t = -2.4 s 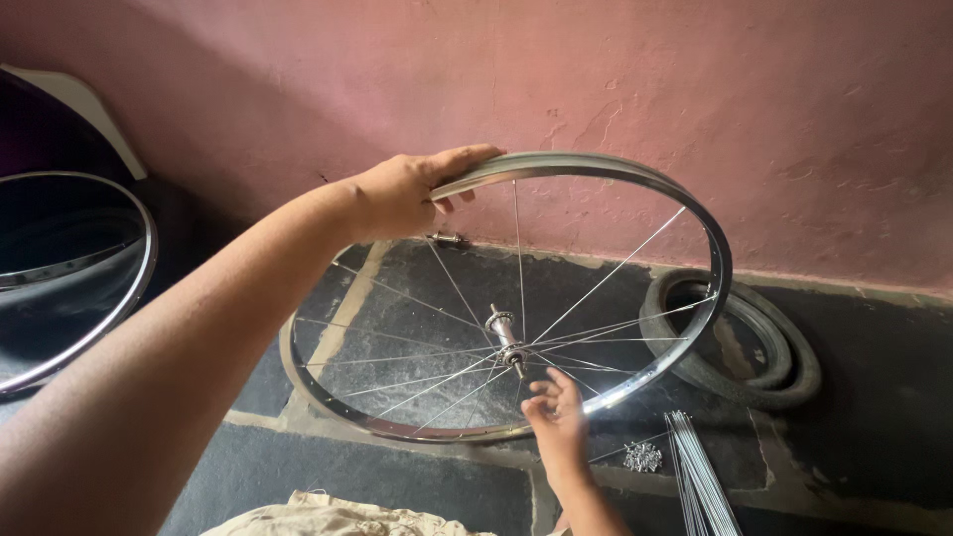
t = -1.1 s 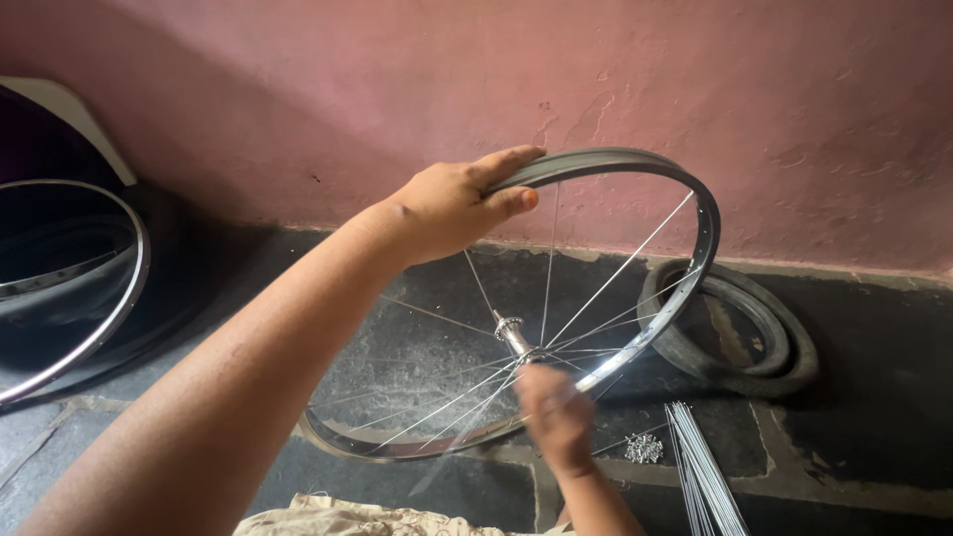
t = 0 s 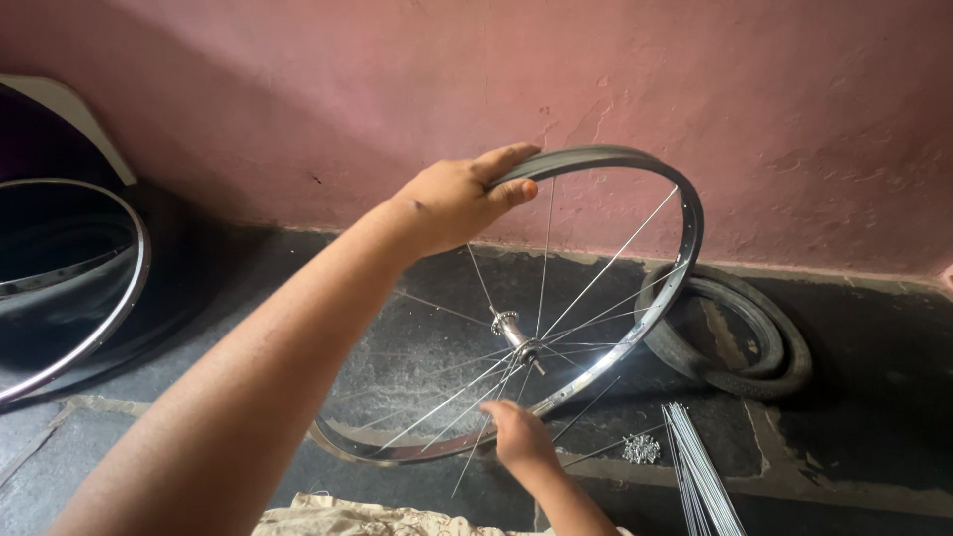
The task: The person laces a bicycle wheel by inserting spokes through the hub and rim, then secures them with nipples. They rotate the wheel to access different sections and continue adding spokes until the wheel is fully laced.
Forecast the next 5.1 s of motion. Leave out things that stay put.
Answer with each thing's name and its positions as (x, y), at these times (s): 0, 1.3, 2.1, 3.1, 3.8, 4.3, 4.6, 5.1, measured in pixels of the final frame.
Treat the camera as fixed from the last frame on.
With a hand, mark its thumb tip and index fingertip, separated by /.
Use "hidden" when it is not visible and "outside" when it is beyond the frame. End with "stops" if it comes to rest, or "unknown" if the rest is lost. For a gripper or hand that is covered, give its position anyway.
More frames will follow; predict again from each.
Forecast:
silver bicycle wheel with hub and spokes: (509, 313) (489, 341) (474, 351) (412, 354) (387, 331) stops
pair of loose metal spokes: (599, 429) (599, 429) (599, 429) (599, 429) (600, 421) (588, 404) (589, 402) (634, 382)
left hand: (542, 190)/(533, 148) (478, 262)/(475, 207) (383, 422)/(366, 393) (300, 464)/(336, 387) (266, 458)/(284, 368) (255, 476)/(286, 408) (261, 475)/(289, 399) (268, 471)/(294, 389)
right hand: (498, 414)/(483, 401) (513, 307)/(523, 323) (484, 329)/(477, 325) (598, 376)/(603, 360) (591, 447)/(578, 458) (560, 436)/(563, 448) (552, 432)/(566, 435) (628, 434)/(631, 430)

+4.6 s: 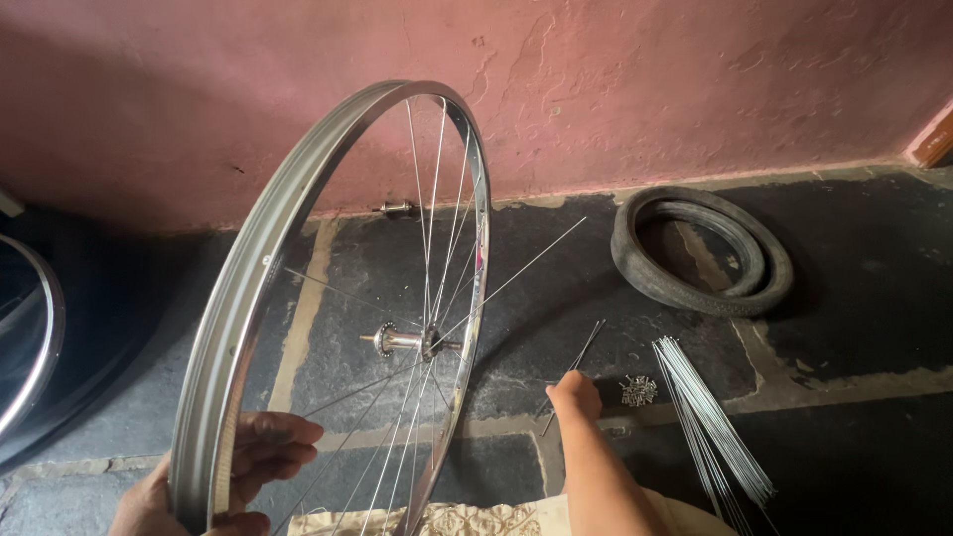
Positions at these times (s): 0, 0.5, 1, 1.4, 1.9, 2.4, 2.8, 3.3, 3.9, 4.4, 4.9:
silver bicycle wheel with hub and spokes: (357, 328) (352, 322) (365, 329) (379, 325) (384, 330) (414, 334) (463, 322) (470, 326) (487, 334) (474, 356) (472, 355)
pair of loose metal spokes: (581, 359) (626, 331) hidden hidden hidden hidden hidden hidden hidden hidden hidden
small silver spoke nipple: hidden hidden hidden hidden hidden (550, 406) hidden hidden hidden (581, 447) (511, 449)
left hand: (250, 508)/(264, 420) (255, 504)/(265, 409) (269, 507)/(296, 405) (283, 514)/(322, 407) (298, 499)/(338, 401) (390, 401)/(409, 344) (531, 398)/(531, 364) (519, 390)/(531, 388) (536, 426)/(545, 434) (519, 428)/(533, 422) (510, 428)/(531, 410)
right hand: (549, 382)/(562, 381) (622, 369)/(624, 364) (643, 361)/(643, 363) (612, 351)/(613, 361) (594, 339)/(599, 327) (554, 423)/(550, 407) (487, 516)/(475, 498) (511, 529)/(493, 512) (563, 511)/(542, 495) (603, 473)/(599, 444) (517, 453)/(528, 444)

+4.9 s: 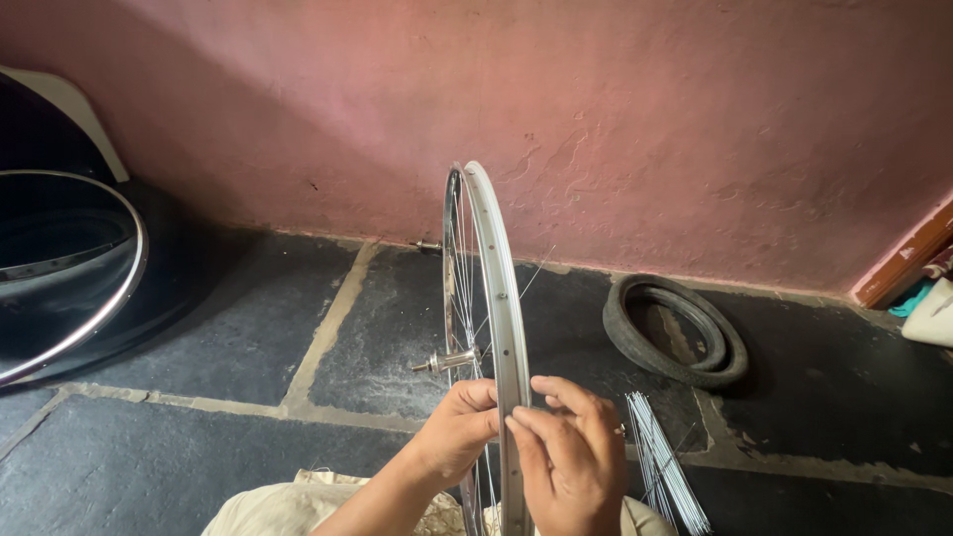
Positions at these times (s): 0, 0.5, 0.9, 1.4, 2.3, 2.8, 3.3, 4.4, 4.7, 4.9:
small silver spoke nipple: (509, 417) (514, 406) (513, 405) (563, 410) (517, 408) (519, 410) hidden hidden hidden hidden
right hand: (513, 423)/(523, 413) (514, 414)/(524, 404) (512, 411)/(522, 404) (559, 421)/(569, 410) (517, 412)/(523, 404) (521, 413)/(526, 405) (532, 446)/(523, 420) (520, 450)/(509, 430) (531, 451)/(524, 429) (529, 457)/(529, 434)

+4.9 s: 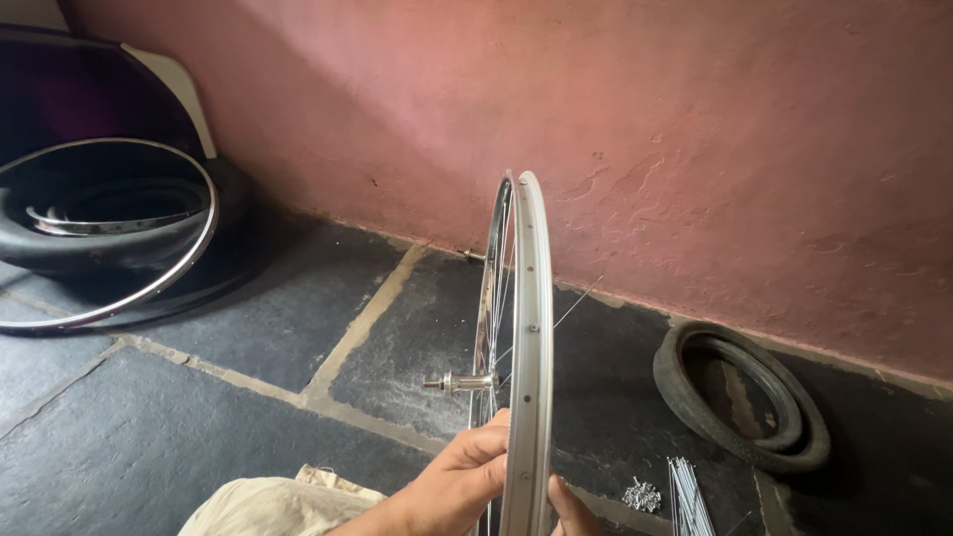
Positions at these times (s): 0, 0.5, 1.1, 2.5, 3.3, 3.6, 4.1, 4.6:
silver bicycle wheel with hub and spokes: (511, 366) (517, 367) (518, 367) (446, 332) (459, 351) (457, 353) (458, 359) (481, 350)
left hand: (523, 461)/(548, 465) (537, 464)/(553, 464) (536, 453)/(551, 468) (353, 324)/(396, 254) (379, 351)/(425, 277) (386, 355)/(413, 262) (388, 364)/(413, 291) (456, 337)/(442, 313)
right hand: (544, 507)/(548, 481) (587, 511)/(567, 467) (597, 510)/(565, 466) (508, 427)/(526, 398) (495, 340)/(492, 305) (485, 341)/(478, 300) (497, 334)/(508, 331) (515, 306)/(520, 287)

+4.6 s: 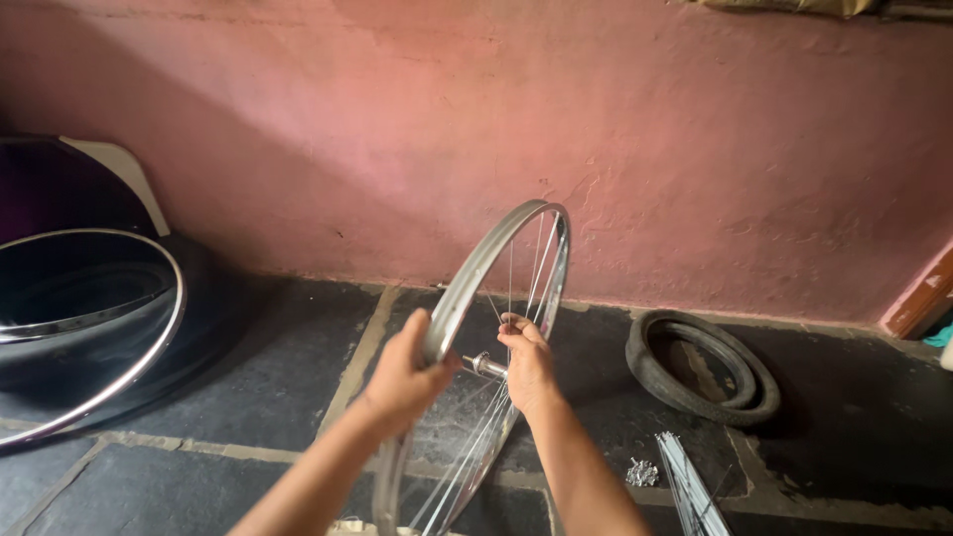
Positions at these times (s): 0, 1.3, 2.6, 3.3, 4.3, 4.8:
silver bicycle wheel with hub and spokes: (476, 369) (460, 381) (454, 372) (470, 379) stops
left hand: (454, 362)/(437, 342) (396, 527)/(427, 445) (337, 515)/(381, 426) (422, 490)/(449, 416) stops
right hand: (499, 324)/(499, 306) (599, 430)/(601, 422) (603, 422)/(604, 424) outside outside (574, 458)/(573, 461)

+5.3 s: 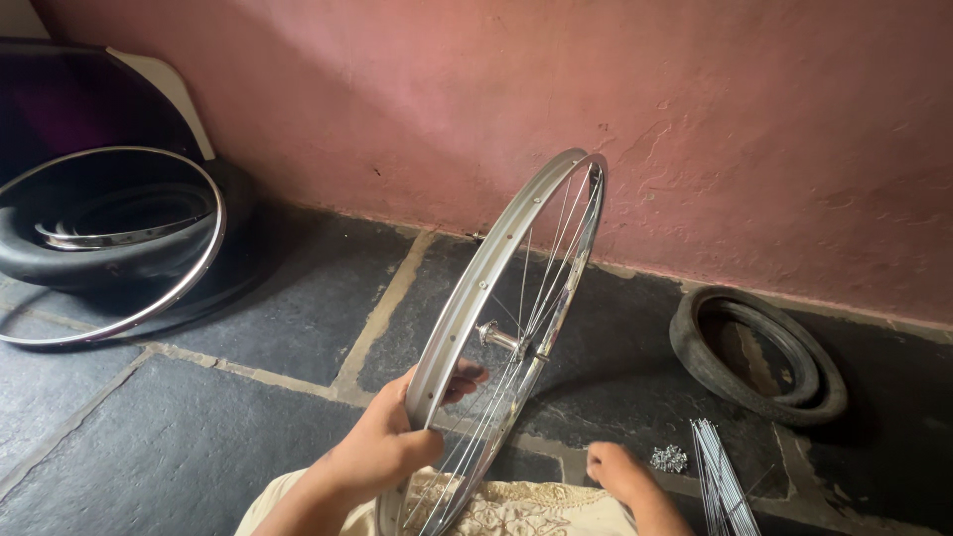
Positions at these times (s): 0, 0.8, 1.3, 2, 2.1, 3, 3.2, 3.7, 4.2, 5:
silver bicycle wheel with hub and spokes: (494, 339) (541, 344) (557, 359) stops
small silver spoke nipple: hidden hidden hidden hidden outside (609, 496) (599, 500) (604, 493) stops
left hand: (432, 446)/(472, 369) (542, 431)/(572, 414) (591, 485)/(591, 487) (588, 501)/(597, 504) (587, 496)/(595, 499) (595, 485)/(609, 489) (587, 480)/(598, 487) (587, 482)/(597, 484) (585, 481)/(594, 484) (594, 479)/(602, 487)
right hand: (579, 463)/(584, 462) outside outside outside outside (605, 505)/(615, 499) (599, 509)/(609, 503) (601, 500)/(607, 490) (595, 497)/(603, 491) (607, 503)/(612, 487)

